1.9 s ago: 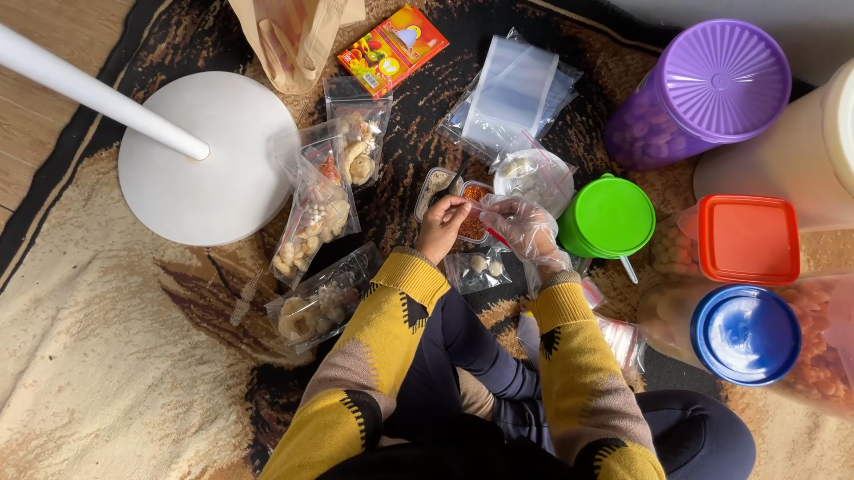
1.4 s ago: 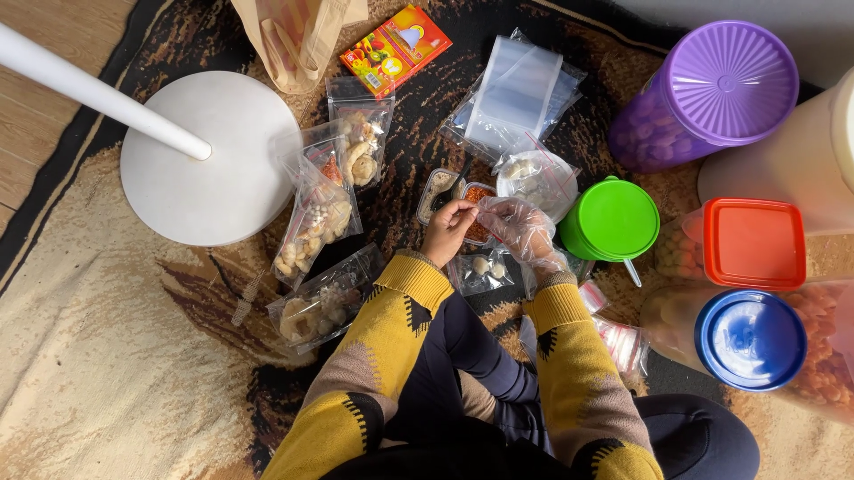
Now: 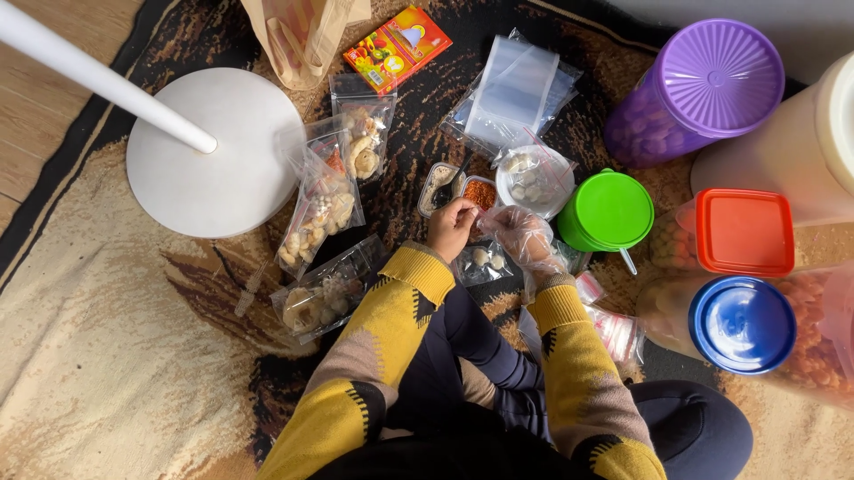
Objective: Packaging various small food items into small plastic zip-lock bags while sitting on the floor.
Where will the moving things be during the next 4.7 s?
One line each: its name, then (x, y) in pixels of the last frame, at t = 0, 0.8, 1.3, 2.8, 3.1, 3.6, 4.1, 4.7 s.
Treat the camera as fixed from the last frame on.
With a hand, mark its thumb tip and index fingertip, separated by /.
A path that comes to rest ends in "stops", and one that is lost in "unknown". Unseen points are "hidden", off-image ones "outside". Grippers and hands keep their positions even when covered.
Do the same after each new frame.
small zip bag of chili flakes: (480, 225) (418, 236) (418, 239) (412, 232) stops
small clear zip bag: hidden hidden hidden hidden hidden (559, 317) (535, 283) (524, 271)
pack of small zip bags with yellow label: hidden (545, 348) (550, 344) (558, 330) (564, 336) (551, 341) stops
left hand: (475, 210)/(477, 211) (420, 218)/(422, 219) (417, 226)/(420, 226) (533, 331)/(530, 306) (536, 299)/(532, 302) (536, 307)/(538, 303) (529, 282)/(528, 280) (523, 276)/(515, 245)
right hand: (482, 221)/(491, 224) (526, 312)/(532, 306) (539, 306)/(544, 307) (593, 326)/(598, 314) (597, 333)/(604, 322) (567, 319)/(568, 318) (549, 292)/(553, 295) (533, 282)/(540, 284)

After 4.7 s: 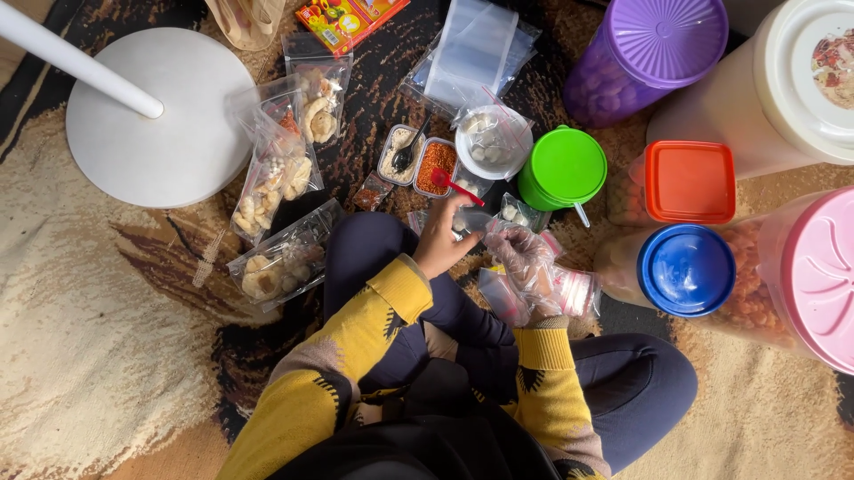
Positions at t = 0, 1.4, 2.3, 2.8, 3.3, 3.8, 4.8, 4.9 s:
small clear zip bag: (475, 224) (489, 251) (490, 261) (492, 263) (483, 255) (469, 266) stops
left hand: (479, 232)/(470, 202) (484, 247)/(483, 246) (482, 264)/(484, 267) (487, 265)/(478, 270) (489, 266)/(479, 251) (606, 364)/(627, 311) (637, 418)/(630, 350) (633, 409)/(623, 358)
right hand: (488, 236)/(495, 239) (476, 255)/(486, 243) (485, 263)/(489, 266) (496, 259)/(498, 259) (512, 264)/(522, 233) (657, 261)/(640, 222) outside/(835, 257) outside/(838, 258)

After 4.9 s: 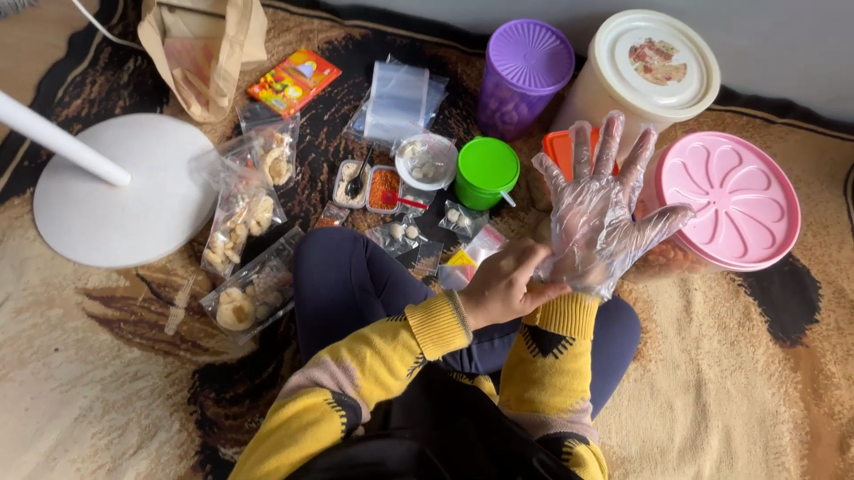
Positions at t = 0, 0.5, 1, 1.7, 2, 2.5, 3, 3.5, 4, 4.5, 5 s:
small clear zip bag: (426, 259) (426, 259) (433, 256) (440, 244) (453, 243) (457, 253) (467, 256) (466, 265) (453, 266) (450, 267) (466, 259)
left hand: (566, 292)/(552, 262) (548, 302)/(540, 298) (431, 287)/(438, 257) (435, 248)/(432, 243) (450, 249)/(450, 244) (453, 262)/(453, 253) (465, 272)/(470, 245) (466, 283)/(482, 256) (457, 283)/(452, 260) (445, 279)/(441, 261) (460, 292)/(466, 258)
right hand: (689, 208)/(650, 131) (648, 205)/(622, 147) (530, 219)/(523, 206) (489, 232)/(485, 221) (445, 254)/(456, 238) (454, 256)/(456, 252) (461, 247)/(465, 248) (455, 269)/(463, 248) (459, 261)/(466, 250) (450, 268)/(464, 268) (458, 262)/(461, 258)

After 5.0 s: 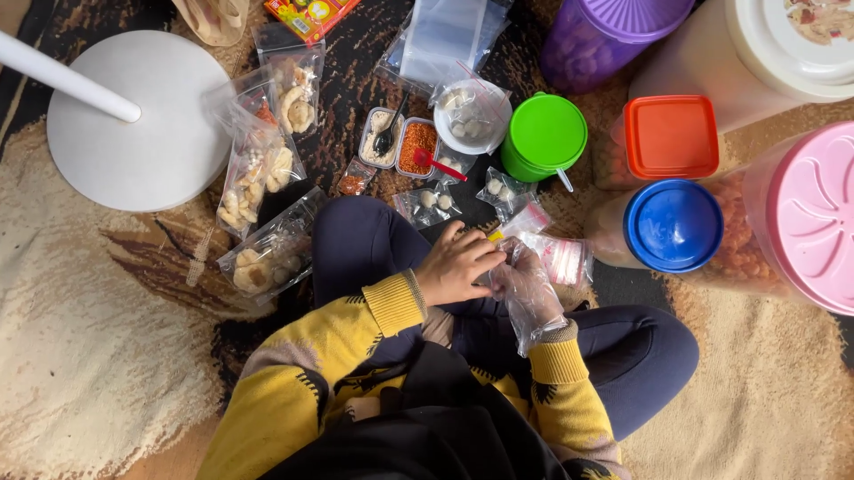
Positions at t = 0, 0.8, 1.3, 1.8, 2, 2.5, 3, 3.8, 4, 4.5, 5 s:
small clear zip bag: (500, 263) (402, 175) (368, 134) (351, 130) stops
small black spoon: (387, 135) (387, 135) (394, 131) (376, 117) (368, 124) (376, 92) (381, 110) (378, 128) (384, 130) (388, 111) (390, 124)
left hand: (488, 294)/(501, 259) (420, 178)/(412, 156) (382, 136)/(360, 115) (366, 130)/(340, 114) stops
right hand: (491, 263)/(495, 258) (450, 161)/(461, 141) (400, 111)/(406, 94) (378, 103)/(382, 103) (372, 118)/(369, 121) (394, 117)/(386, 109) (397, 132)/(392, 120) (394, 127)/(393, 125) (391, 128)/(390, 125) (401, 105)/(399, 107) (404, 110)/(403, 121)

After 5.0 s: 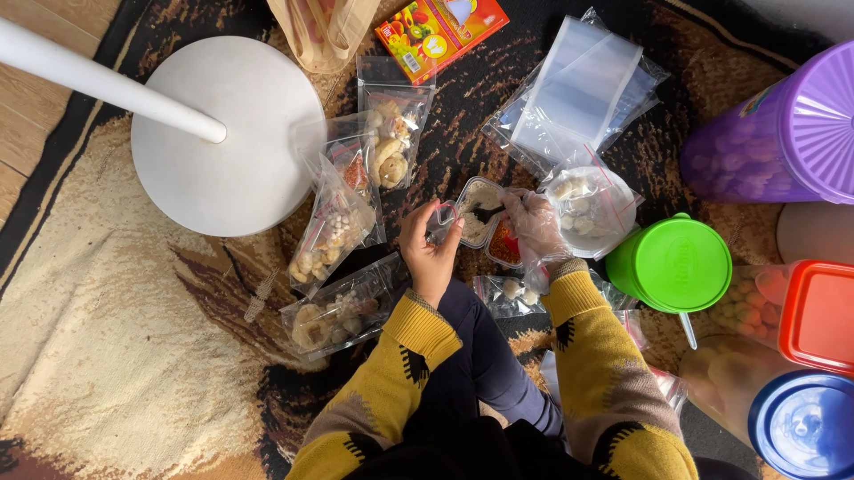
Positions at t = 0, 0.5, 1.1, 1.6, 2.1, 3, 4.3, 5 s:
small clear zip bag: (443, 220) (450, 207) (446, 211) (446, 211) (458, 213) (466, 213) (469, 213) (465, 204)
small black spoon: (490, 212) (500, 206) (488, 209) (498, 206) (520, 197) (513, 200) (478, 198) (486, 190)
left hand: (460, 218)/(439, 199) (461, 210)/(451, 187) (458, 215)/(444, 192) (454, 217)/(450, 193) (464, 219)/(466, 193) (472, 221)/(477, 194) (478, 217)/(473, 185) (476, 210)/(466, 185)
right hand: (508, 195)/(503, 205) (529, 190)/(523, 197) (508, 188)/(503, 194) (525, 190)/(517, 197) (553, 183)/(546, 190) (543, 181)/(535, 190) (498, 184)/(500, 184) (500, 187)/(498, 181)

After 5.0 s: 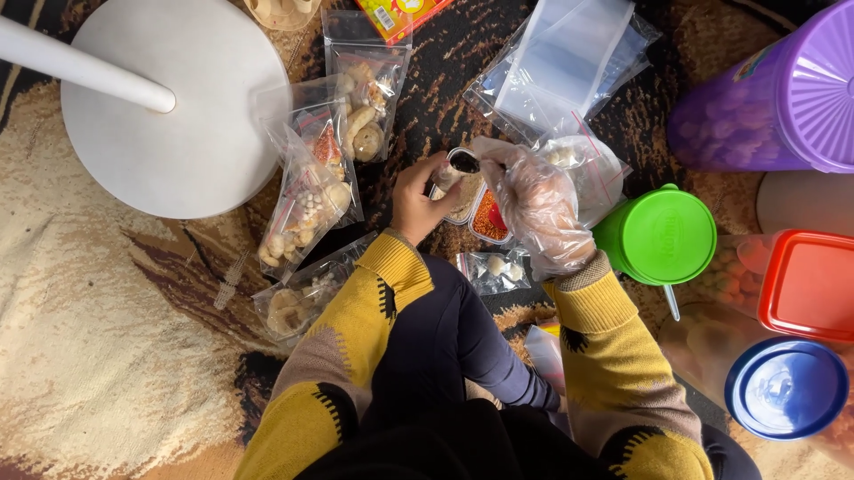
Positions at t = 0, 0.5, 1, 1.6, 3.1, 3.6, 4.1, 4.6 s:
small clear zip bag: (446, 177) (437, 173) (431, 175) (446, 179) (420, 165) (424, 166) stops
small black spoon: (468, 163) (472, 170) (473, 186) (498, 161) (487, 162) (467, 189) (472, 165) (463, 179)
left hand: (457, 183)/(446, 156) (451, 179)/(438, 153) (447, 180)/(431, 153) (457, 186)/(448, 157) (434, 172)/(420, 148) (440, 172)/(418, 148) (442, 174)/(420, 151) (442, 176)/(423, 154)
right hand: (484, 159)/(482, 153) (487, 165)/(481, 160) (498, 165)/(489, 174) (538, 142)/(530, 150) (514, 154)/(509, 150) (484, 176)/(479, 176) (485, 177)/(483, 168) (477, 190)/(476, 185)

